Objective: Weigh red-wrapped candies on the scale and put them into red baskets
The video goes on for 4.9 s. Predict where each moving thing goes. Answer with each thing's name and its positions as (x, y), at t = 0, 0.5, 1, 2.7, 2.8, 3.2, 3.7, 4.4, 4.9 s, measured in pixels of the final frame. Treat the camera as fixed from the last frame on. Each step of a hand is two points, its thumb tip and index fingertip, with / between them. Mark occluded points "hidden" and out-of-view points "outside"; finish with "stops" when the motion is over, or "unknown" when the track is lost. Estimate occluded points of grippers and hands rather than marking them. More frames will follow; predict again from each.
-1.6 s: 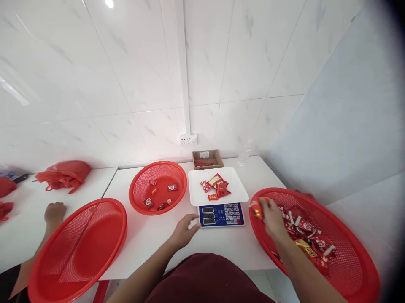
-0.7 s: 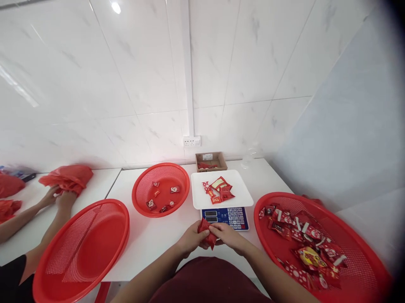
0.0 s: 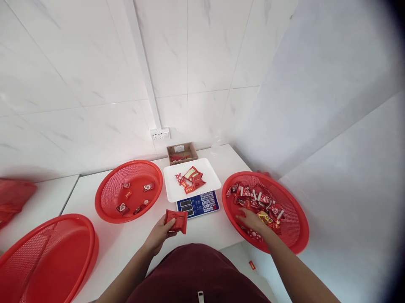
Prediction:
plain red snack packet: (177, 221) (176, 222) (173, 222) (171, 225) (171, 225) (171, 224) (175, 224) (187, 228) (190, 231)
dark red candy packet: hidden hidden hidden (249, 205) (243, 198) (201, 183) (209, 181) stops
left hand: (177, 217)/(178, 216) (176, 218)/(177, 216) (173, 218)/(174, 217) (172, 221)/(172, 220) (173, 220)/(173, 220) (171, 221)/(171, 220) (176, 221)/(176, 219) (184, 221)/(188, 222) (186, 224)/(190, 225)
right hand: (237, 215)/(236, 211) (240, 220)/(238, 216) (244, 212)/(238, 207) (247, 205)/(246, 203) (241, 200)/(244, 197) (196, 185)/(196, 181) (208, 184)/(215, 176) (188, 223)/(193, 231) (191, 225)/(191, 232)

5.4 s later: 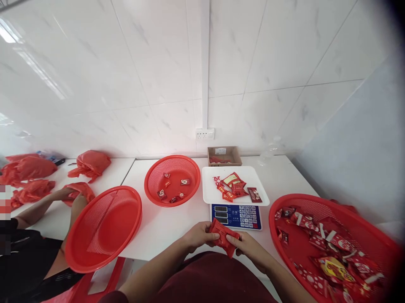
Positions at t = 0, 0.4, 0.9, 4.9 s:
small round red basket: (172, 180) (172, 180) (172, 180) (169, 188)
left hand: (224, 237)/(223, 234) (223, 234)/(222, 236) (217, 226)/(220, 224) (145, 196)/(136, 191)
right hand: (225, 233)/(222, 241) (225, 233)/(223, 242) (247, 218)/(242, 221) unknown

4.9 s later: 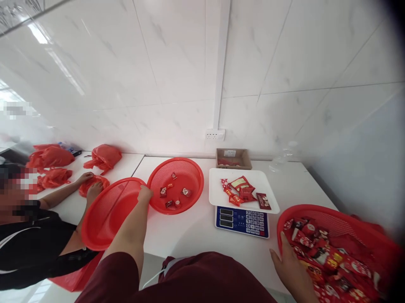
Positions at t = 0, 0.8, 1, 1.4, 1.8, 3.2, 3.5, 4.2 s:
small round red basket: (175, 185) (182, 179) stops
red and white patterned candy: (225, 183) (225, 183) (225, 183) (225, 183) (225, 183) (227, 188) (235, 184) (188, 199)
left hand: (152, 191)/(143, 186) (153, 194)/(163, 189) (152, 193)/(163, 184) (185, 203)/(188, 195) (194, 211)/(196, 204) (188, 215)/(192, 211) stops

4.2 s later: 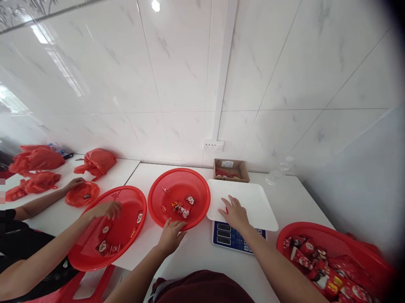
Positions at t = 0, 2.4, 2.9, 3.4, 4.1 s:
red and yellow snack packet: hidden hidden outside (305, 253) (245, 208)
long red sachet: hidden hidden hidden (279, 253) (211, 214)
left hand: (185, 230)/(188, 226) (200, 226)/(201, 217) (200, 229)/(201, 219) (250, 255)/(245, 235) (215, 226)/(214, 226)
right hand: (220, 206)/(222, 198) (327, 290)/(341, 282) outside (304, 236)/(304, 237) (251, 210)/(255, 205)

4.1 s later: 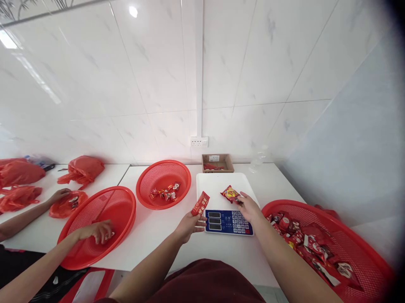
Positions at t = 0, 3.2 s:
long red sachet: (201, 204) (217, 193)
left hand: (204, 213)/(204, 214) (197, 237)/(196, 235)

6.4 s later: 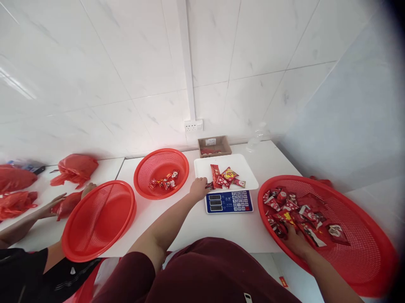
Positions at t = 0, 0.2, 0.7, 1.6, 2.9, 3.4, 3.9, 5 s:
small round red basket: (161, 173) (161, 173) (161, 173) (161, 173) (167, 185) (144, 166) (163, 174) (163, 174)
small dark red candy: (209, 185) (207, 190) (190, 210) (206, 207) hidden hidden hidden hidden
large red mesh basket: (99, 221) (99, 221) (99, 221) (99, 221) (99, 221) (124, 235) (110, 226) (110, 226)
left hand: (210, 189)/(208, 185) (205, 194)/(204, 191) (195, 212)/(192, 213) (210, 211)/(208, 210) (145, 191)/(139, 187) (137, 194)/(145, 187) (146, 191)/(154, 188) (223, 177)/(227, 171)
right hand: (278, 234)/(286, 222) (277, 234)/(287, 222) (277, 233)/(286, 222) (284, 212)/(284, 208) (276, 229)/(290, 220) stops

